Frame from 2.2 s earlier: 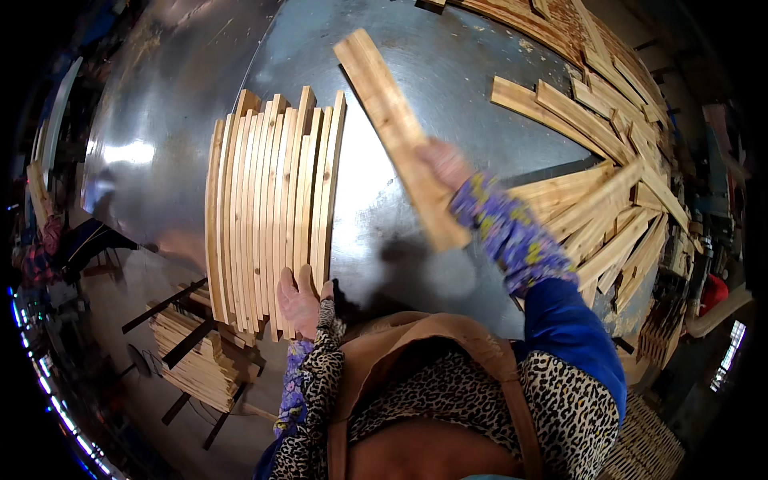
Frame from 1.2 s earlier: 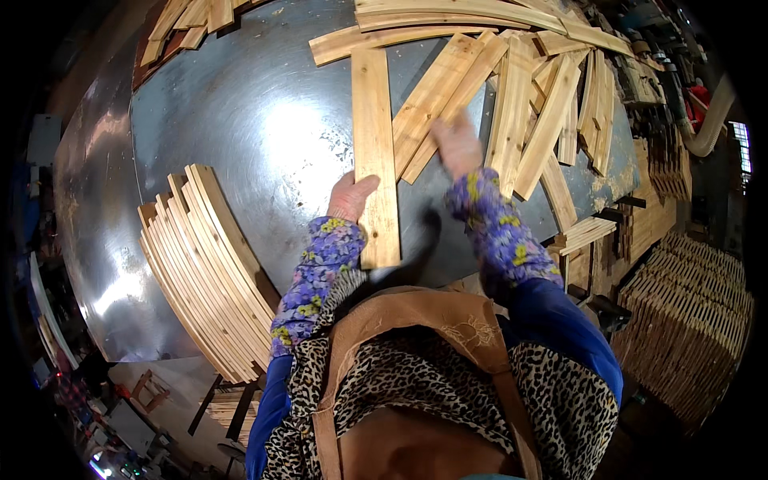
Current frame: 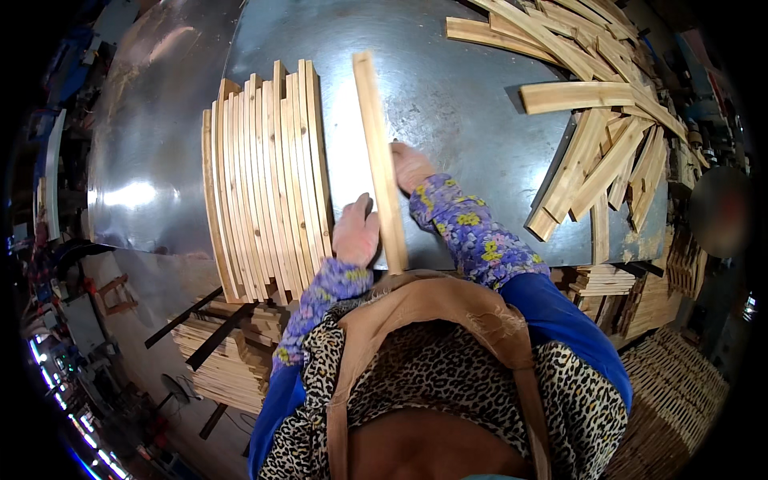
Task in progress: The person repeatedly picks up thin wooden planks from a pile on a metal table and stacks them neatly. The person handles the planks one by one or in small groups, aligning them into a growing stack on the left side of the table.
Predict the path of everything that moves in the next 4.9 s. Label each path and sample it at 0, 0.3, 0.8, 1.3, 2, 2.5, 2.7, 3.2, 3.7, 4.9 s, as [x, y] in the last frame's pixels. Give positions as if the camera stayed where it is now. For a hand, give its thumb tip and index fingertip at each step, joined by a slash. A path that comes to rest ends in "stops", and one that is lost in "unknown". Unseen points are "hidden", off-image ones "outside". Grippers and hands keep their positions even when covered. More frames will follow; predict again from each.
light wooden plank: [380, 162] [333, 147] [333, 147] [333, 147] [333, 147] hidden hidden hidden hidden hidden
knotty wooden plank: [578, 96] [578, 96] [536, 90] [491, 131] [395, 157] [341, 146] hidden hidden hidden hidden
light wooden plank: [569, 172] [569, 172] [569, 172] [565, 169] [441, 142] [354, 146] [341, 138] stops
short tan wooden plank: hidden hidden hidden hidden [423, 17] [423, 17] [423, 17] [403, 2] [331, 24] [331, 24]
left hand: [381, 208]/[372, 196] [375, 209]/[367, 186] [433, 178]/[415, 133] [459, 185]/[436, 143] [380, 182]/[383, 175] [411, 186]/[402, 165] [397, 187]/[381, 172] [395, 194]/[377, 181] [392, 196]/[379, 179] [394, 194]/[391, 175]
right hand: [381, 153]/[384, 155] [362, 176]/[356, 163] [480, 110]/[489, 108] [558, 165]/[569, 159] [449, 155]/[437, 148] [393, 201]/[387, 187] [447, 80]/[453, 49] [456, 33]/[445, 11] [425, 66]/[409, 32] [586, 105]/[598, 82]

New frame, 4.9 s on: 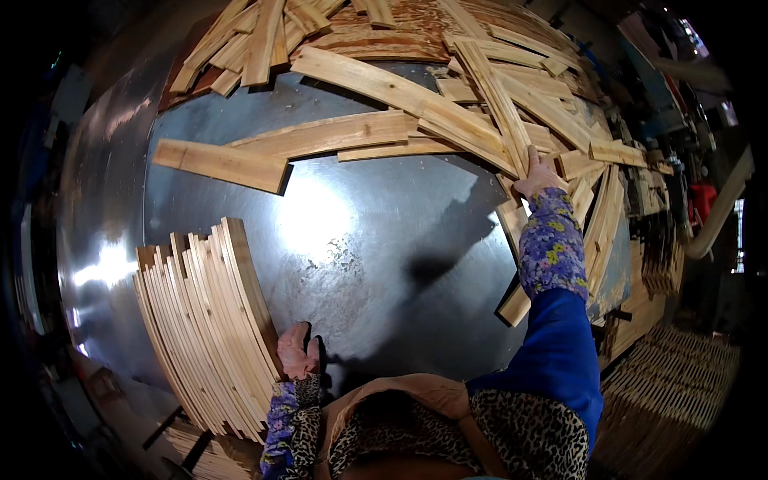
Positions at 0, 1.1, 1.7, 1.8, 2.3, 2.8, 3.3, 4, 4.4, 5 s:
short tan wooden plank: [221, 166] [221, 166] [232, 172] [242, 181] [277, 293] [289, 287] [289, 287] [289, 287] [301, 302] hidden
long wooden plank: [396, 94] [396, 94] [396, 94] [396, 94] [392, 76] [416, 104] [336, 206] [335, 224] [333, 255] [262, 267]
wide wooden plank: [324, 136] [324, 136] [324, 136] [324, 136] [324, 136] [324, 136] [282, 144] [340, 229] [332, 268] hidden
pale wooden planks: [494, 102] [409, 104] [449, 94] [446, 91] [329, 32] hidden hidden hidden hidden hidden
left hand: [313, 340]/[306, 325] [274, 219]/[268, 220] [262, 176]/[254, 176] [272, 199]/[267, 192] [312, 377]/[289, 367] [336, 305]/[314, 286] [331, 280]/[333, 265] [357, 351]/[332, 324] [318, 353]/[295, 328] [306, 368]/[291, 340]
right hand: [519, 186]/[534, 149] [415, 171]/[443, 135] [492, 130]/[475, 120] [488, 129]/[469, 118] [397, 93]/[414, 72] [394, 90]/[404, 91] [359, 141]/[356, 107] [364, 301]/[368, 277] [341, 324]/[334, 319] [464, 240]/[448, 201]

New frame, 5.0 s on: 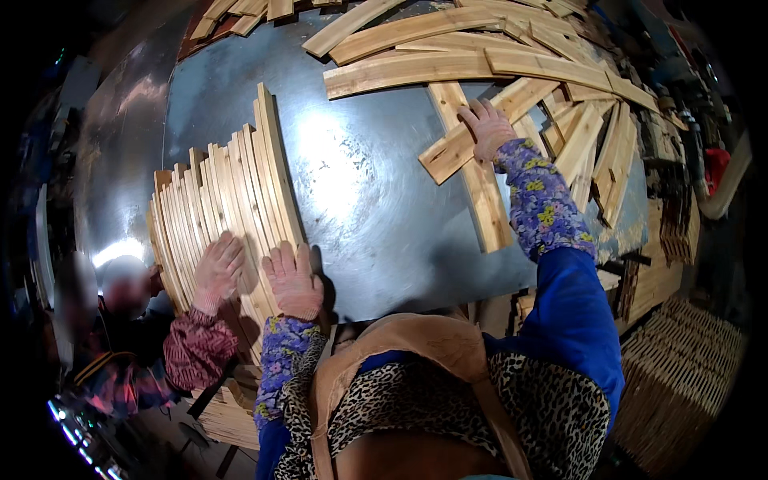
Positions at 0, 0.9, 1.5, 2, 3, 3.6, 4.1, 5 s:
long reddish wooden plank: [420, 70] [361, 189] [260, 234] [238, 230] [248, 225] stops
knotty wooden plank: [486, 130] [472, 170] [472, 170] [472, 170] [327, 183] [318, 175] [306, 179] [266, 222]
light wooden plank: hidden [425, 84] [311, 189] [289, 202] [329, 175] [317, 166] [306, 170] [266, 214]
light wooden plank: hidden hidden hidden hidden [415, 104] [415, 104] [335, 90] [312, 165]
left hand: [315, 279]/[301, 246] [375, 225]/[366, 228] [271, 272]/[269, 271] [232, 272]/[234, 268] [350, 227]/[321, 209] [345, 225]/[313, 205] [333, 235]/[296, 221] [256, 252]/[282, 224]
right hand: [474, 149]/[456, 112] [447, 91]/[427, 54] [312, 220]/[322, 200] [266, 241]/[282, 216] [379, 161]/[389, 154] [353, 206]/[359, 188] [343, 116]/[351, 111] [298, 140]/[309, 142]

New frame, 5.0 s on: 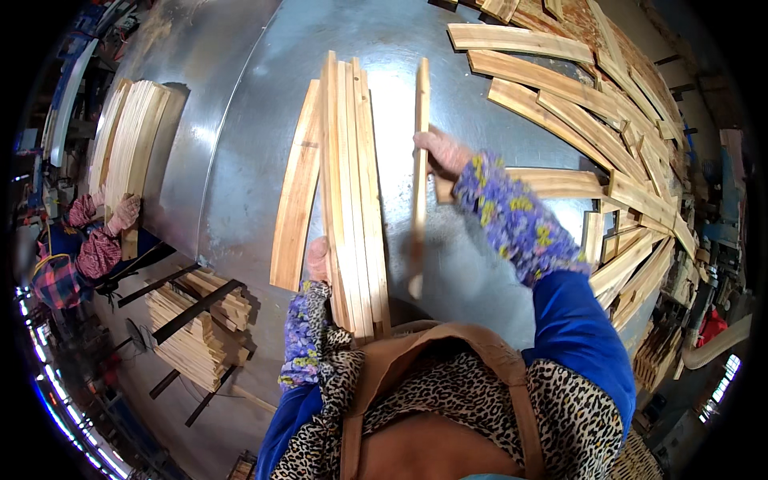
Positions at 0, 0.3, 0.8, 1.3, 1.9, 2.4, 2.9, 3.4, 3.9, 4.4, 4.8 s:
light wooden plank: [420, 174] [399, 220] [378, 220] [383, 207] [387, 199] hidden hidden hidden hidden hidden hidden
tan wooden plank: hidden hidden [352, 228] [248, 267] [332, 237] [279, 223] [275, 203] [263, 218] stops
knotty wooden plank: hidden hidden hidden hidden hidden [408, 193] [283, 57] [283, 57] [283, 57] [269, 49] [441, 83]
bundle of wooden planks: hidden [370, 231] [356, 243] [361, 228] [353, 203] [353, 203] [353, 203] [324, 174] [325, 176] [331, 150] [332, 182]
left hand: [322, 233]/[359, 215] [342, 226]/[368, 224] [353, 216]/[360, 211] [292, 269]/[270, 247] [321, 283]/[286, 245] [385, 209]/[347, 176] [281, 233]/[265, 222] [352, 244]/[342, 217] [352, 247]/[343, 227] [359, 261]/[340, 231] [351, 252]/[327, 213]
right hand: [414, 139]/[415, 140] [392, 171]/[396, 170] [373, 209]/[392, 187] [376, 209]/[392, 186] [388, 210]/[401, 186] [404, 204]/[414, 193] [462, 104]/[469, 62] [467, 176]/[475, 145] [364, 159]/[377, 148] [328, 68]/[330, 31] [458, 100]/[469, 75]

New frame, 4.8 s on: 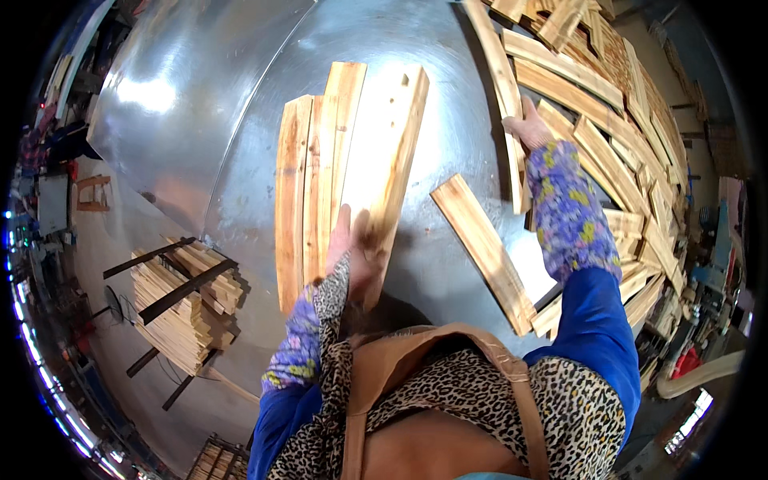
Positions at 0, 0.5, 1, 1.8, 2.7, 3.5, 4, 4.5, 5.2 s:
light wooden plank: [484, 252] [484, 252] [484, 252] [513, 221] [490, 218] [423, 217] hidden hidden hidden
knotty wooden plank: [502, 102] [473, 214] [447, 192] hidden hidden hidden hidden hidden hidden
bundle of wooden planks: [384, 180] [443, 241] [429, 232] [432, 205] [439, 225] [427, 256] [416, 291] stops
knotty wooden plank: hidden hidden hidden hidden hidden hidden [478, 252] [463, 280] [462, 254]
tan wooden plank: hidden hidden hidden hidden hidden hidden [495, 242] [470, 244] [479, 238]
left hand: [380, 252]/[360, 209] [397, 232]/[416, 223] [390, 203]/[376, 191] [412, 243]/[389, 195] [419, 243]/[384, 196] [424, 250]/[391, 196] [436, 219]/[445, 180] [439, 231]/[468, 211] [440, 269]/[411, 239]
right hand: [505, 119]/[516, 96] [450, 244]/[415, 223] [399, 256]/[424, 216] [501, 237]/[518, 221] [528, 206]/[546, 193] [417, 203]/[434, 190] [490, 218]/[478, 204] [479, 234]/[468, 214] [494, 240]/[481, 219]

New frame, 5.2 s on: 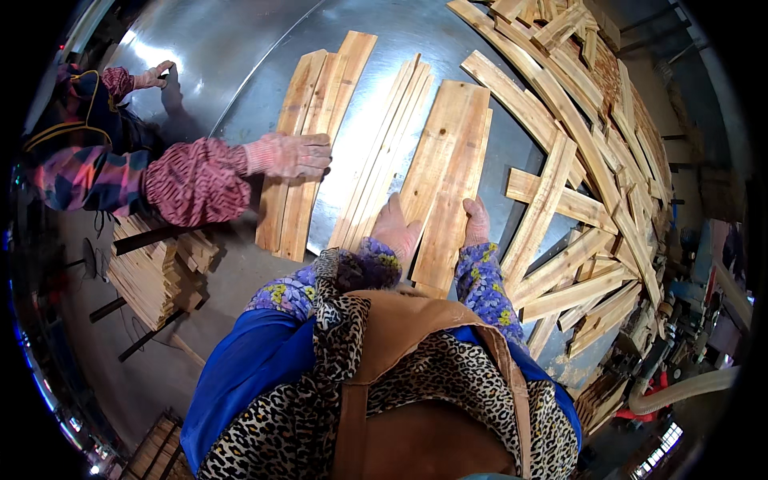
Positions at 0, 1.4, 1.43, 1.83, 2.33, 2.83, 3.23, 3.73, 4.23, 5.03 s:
bundle of wooden planks: [382, 156] [382, 156] [382, 156] [382, 156] [414, 124] [401, 146] [371, 155] [372, 147] [364, 150] [364, 150]
knotty wooden plank: [432, 162] [414, 318] [406, 316] [254, 105] [290, 66] [290, 66] [290, 66] hidden hidden hidden
tan wooden plank: [454, 198] [428, 230] [439, 215] [419, 177] [417, 145] hidden hidden hidden hidden hidden
light wooden plank: hidden [470, 52] [470, 52] [470, 52] [473, 49] [402, 161] [385, 161] hidden hidden hidden
long wooden plank: hidden [474, 191] [474, 191] [474, 191] [474, 191] [474, 191] [475, 216] [388, 163] [395, 163] hidden
pale wooden plank: [538, 210] [538, 210] [538, 210] [538, 210] [538, 210] [538, 210] [538, 210] [538, 210] [557, 228] [412, 204]
left hand: [413, 226]/[389, 196] [378, 283]/[372, 269] [372, 284]/[366, 267] [254, 132]/[237, 118] [388, 228]/[382, 182] [377, 210]/[360, 159] [358, 210]/[338, 162] [361, 211]/[333, 166] [464, 233]/[464, 208] [538, 95]/[527, 67]
right hand: [468, 202]/[458, 186] [474, 263]/[465, 263] [479, 255]/[470, 256] [422, 169]/[424, 169] [462, 99]/[490, 94] [373, 243]/[390, 220] [474, 237]/[472, 233] [369, 221]/[371, 205] [514, 247]/[521, 243] [588, 169]/[604, 154]

